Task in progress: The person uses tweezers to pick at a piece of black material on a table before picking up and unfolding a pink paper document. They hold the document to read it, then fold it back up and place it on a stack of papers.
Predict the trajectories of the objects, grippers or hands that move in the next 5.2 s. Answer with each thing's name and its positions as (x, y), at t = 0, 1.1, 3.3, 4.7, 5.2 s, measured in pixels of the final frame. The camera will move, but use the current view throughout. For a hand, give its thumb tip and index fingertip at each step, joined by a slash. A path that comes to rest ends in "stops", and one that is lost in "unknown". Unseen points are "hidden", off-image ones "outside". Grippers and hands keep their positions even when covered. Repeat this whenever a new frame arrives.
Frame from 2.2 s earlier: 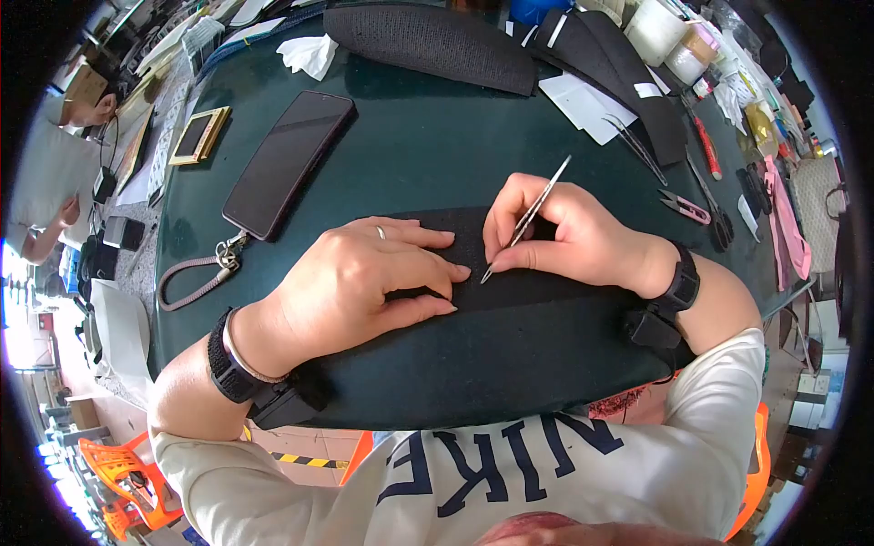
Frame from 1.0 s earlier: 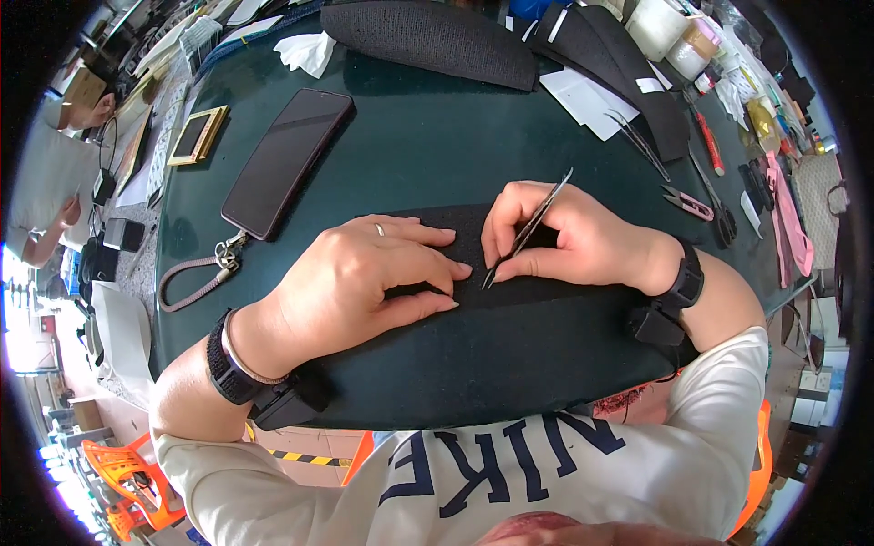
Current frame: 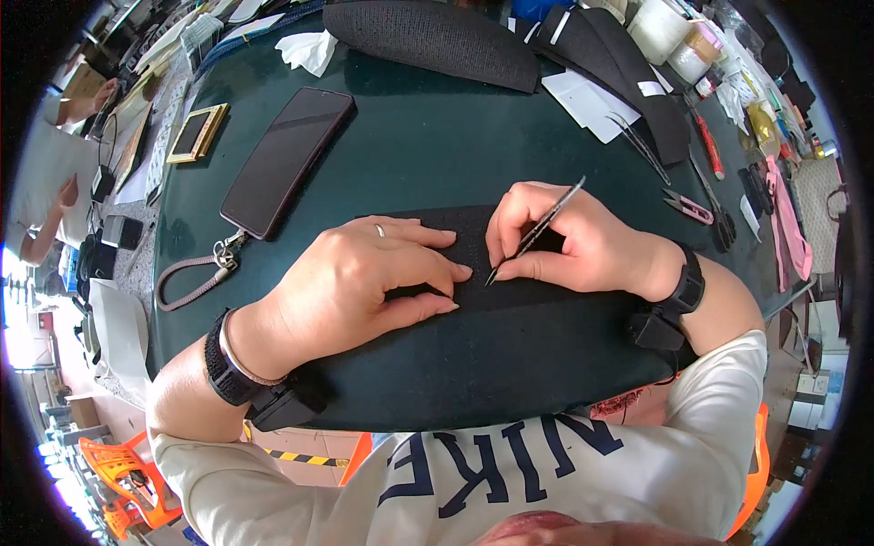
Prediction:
metal tweezers: (537, 229) (537, 201) hidden (537, 187) (541, 163)
right hand: (502, 274)/(519, 250) (503, 250)/(522, 226) unknown

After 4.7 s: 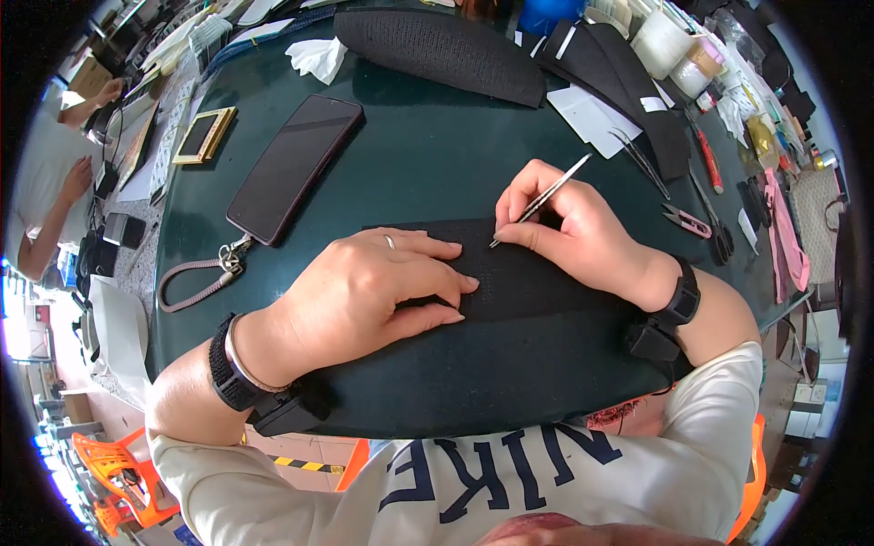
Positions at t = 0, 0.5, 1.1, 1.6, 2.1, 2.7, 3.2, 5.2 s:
metal tweezers: (541, 201) (545, 177) stops
right hand: (504, 234)/(520, 219) (503, 216)/(521, 200) (503, 214)/(520, 199) (508, 214)/(524, 198) (506, 216)/(523, 199) (505, 205)/(521, 193) (505, 209)/(522, 196) (508, 213)/(527, 198)

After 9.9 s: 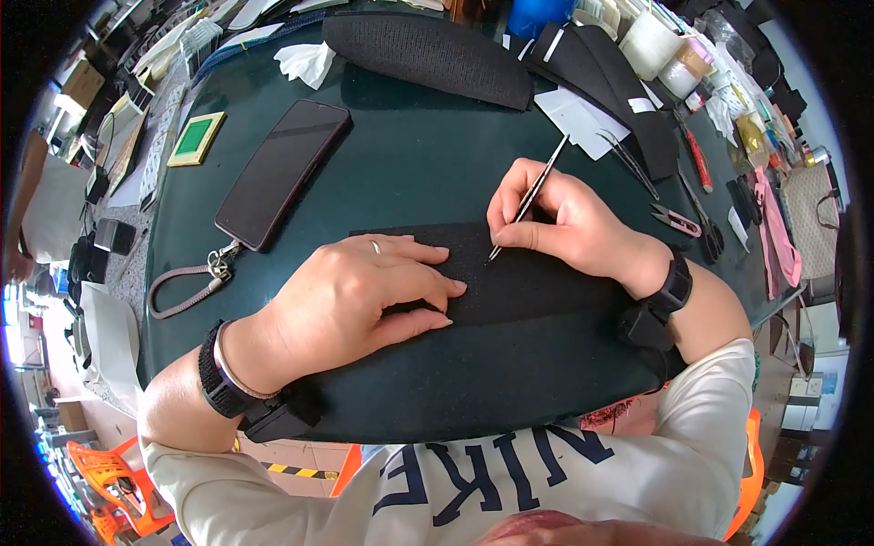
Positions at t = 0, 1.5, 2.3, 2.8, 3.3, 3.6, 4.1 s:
metal tweezers: hidden (569, 239) (542, 176) (552, 178) (527, 200) stops
left hand: (431, 324)/(432, 312) (435, 273)/(435, 267) (447, 356)/(448, 342) (448, 366)/(448, 350) (437, 348)/(434, 333) (437, 336)/(432, 322) (431, 327)/(429, 315)

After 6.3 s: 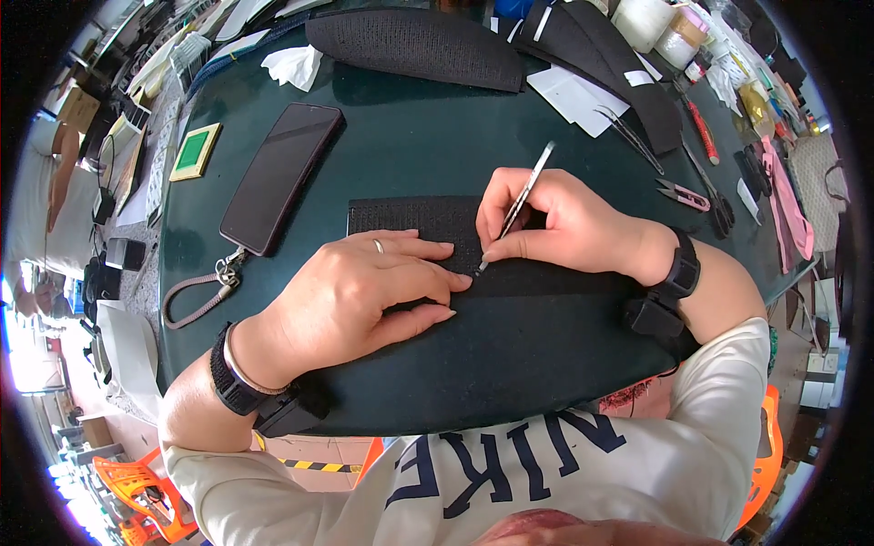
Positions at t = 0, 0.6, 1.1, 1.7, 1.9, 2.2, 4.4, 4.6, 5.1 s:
metal tweezers: (516, 209) (516, 216) (519, 213) (520, 210) (525, 199) (520, 209) (524, 192) (528, 181) (527, 179)
right hand: (492, 257)/(501, 233) (490, 261)/(495, 237) (490, 262)/(500, 238) (494, 263)/(503, 240) (495, 253)/(507, 229) (495, 264)/(506, 241) (496, 242)/(508, 218) (497, 233)/(512, 209) (495, 233)/(510, 210)

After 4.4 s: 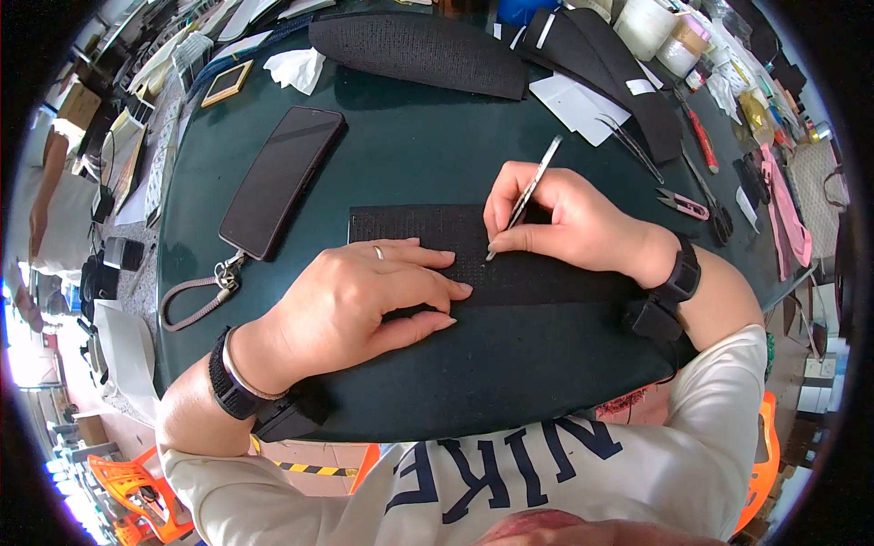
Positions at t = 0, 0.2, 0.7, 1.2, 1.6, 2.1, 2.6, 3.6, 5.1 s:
metal tweezers: (526, 198) (530, 187) (529, 185) (530, 194) (529, 187) (530, 189) (530, 198) (532, 233) (706, 427)
right hand: (498, 248)/(509, 224) (498, 239)/(514, 215) (497, 239)/(511, 216) (496, 238)/(511, 217) (497, 234)/(509, 212) (496, 234)/(507, 213) (497, 240)/(508, 221) (488, 249)/(497, 243) (682, 418)/(701, 401)

